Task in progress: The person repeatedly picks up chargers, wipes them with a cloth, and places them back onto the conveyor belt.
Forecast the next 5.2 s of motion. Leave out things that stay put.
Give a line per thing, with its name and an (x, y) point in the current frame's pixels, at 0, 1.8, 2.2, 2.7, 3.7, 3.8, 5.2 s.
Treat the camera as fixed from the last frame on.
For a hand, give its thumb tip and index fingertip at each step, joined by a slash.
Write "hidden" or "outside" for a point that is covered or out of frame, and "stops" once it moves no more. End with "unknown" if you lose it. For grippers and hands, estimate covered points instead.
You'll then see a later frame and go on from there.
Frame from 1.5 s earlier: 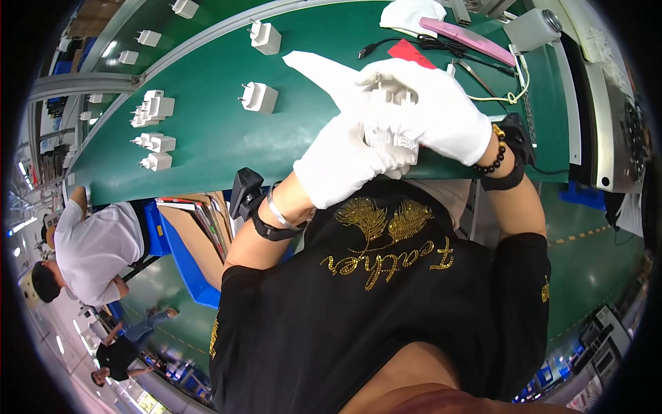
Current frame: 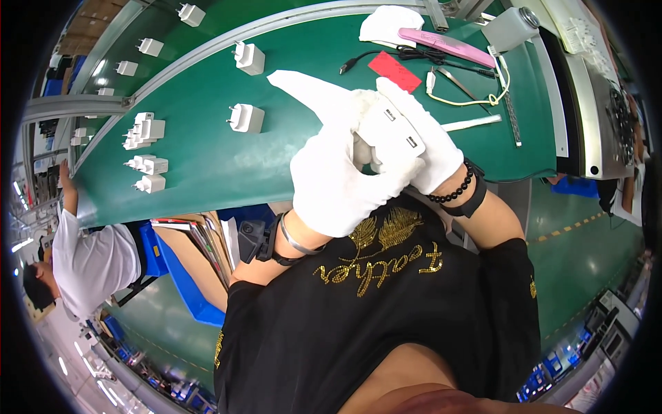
white USB charger: hidden (207, 0) (229, 120) (359, 137) (367, 127) (372, 121) hidden
white USB charger: hidden outside (341, 21) (389, 132) (393, 138) (396, 143) hidden
left hand: (413, 158)/(369, 100) (225, 0)/(218, 2) (254, 106)/(244, 79) (341, 102)/(366, 90) (390, 147)/(374, 108) (405, 164)/(366, 100) (219, 118)/(194, 94)
right hand: (398, 86)/(363, 89) outside (345, 33)/outside (388, 144)/(390, 101) (376, 119)/(371, 88) (386, 106)/(376, 85) (561, 12)/(573, 16)

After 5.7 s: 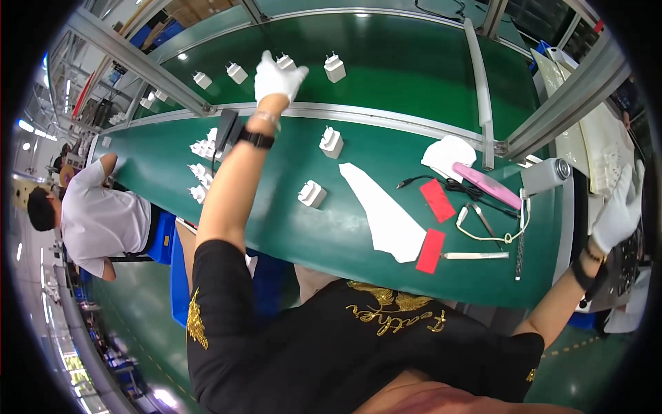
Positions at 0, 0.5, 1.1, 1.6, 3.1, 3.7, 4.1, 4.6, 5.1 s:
white USB charger: (286, 65) (270, 71) (279, 194) (317, 213) (375, 256) (401, 248) (397, 254) (435, 262) hidden
white USB charger: (334, 68) (334, 68) (348, 64) (381, 141) (399, 251) (411, 267) (407, 271) (435, 273) hidden
left hand: (304, 71)/(267, 57) (296, 83)/(296, 75) (320, 196)/(314, 151) (360, 223)/(346, 176) (390, 272)/(384, 213) (410, 290)/(399, 215) (415, 281)/(397, 222) (407, 286)/(406, 229) (314, 215)/(277, 186)
right hand: (624, 167)/(634, 158) (364, 83)/(380, 51) (340, 74)/(355, 57) (384, 152)/(382, 113) (394, 270)/(418, 205) (424, 228)/(408, 208) (431, 227)/(399, 217) (445, 239)/(432, 221) (621, 149)/(622, 143)

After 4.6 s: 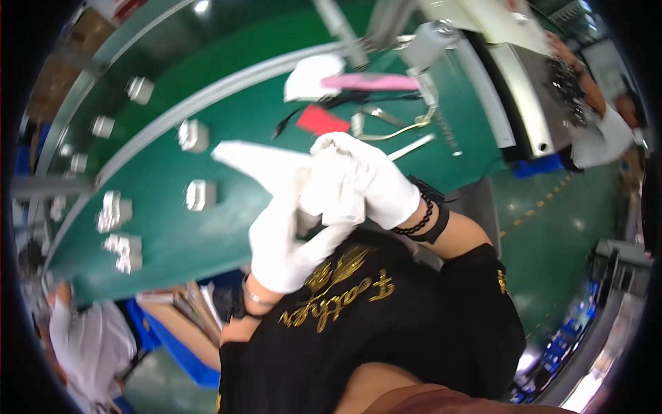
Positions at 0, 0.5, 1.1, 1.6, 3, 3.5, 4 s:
white USB charger: (201, 195) (201, 195) (195, 195) (216, 229) (284, 195) (292, 194) (298, 181)
white USB charger: (193, 136) (193, 136) (193, 136) (198, 136) (294, 184) (305, 184) (319, 200)
left hand: (339, 227)/(300, 172) (217, 213)/(171, 208) (212, 189)/(195, 176) (224, 213)/(195, 202) (318, 225)/(285, 163) (323, 224)/(291, 170) (334, 211)/(283, 173)
right hand: (342, 157)/(320, 148) (511, 1)/outside (450, 22)/outside (204, 156)/(198, 129) (287, 222)/(260, 147) (288, 198)/(272, 168) (302, 155)/(282, 171)

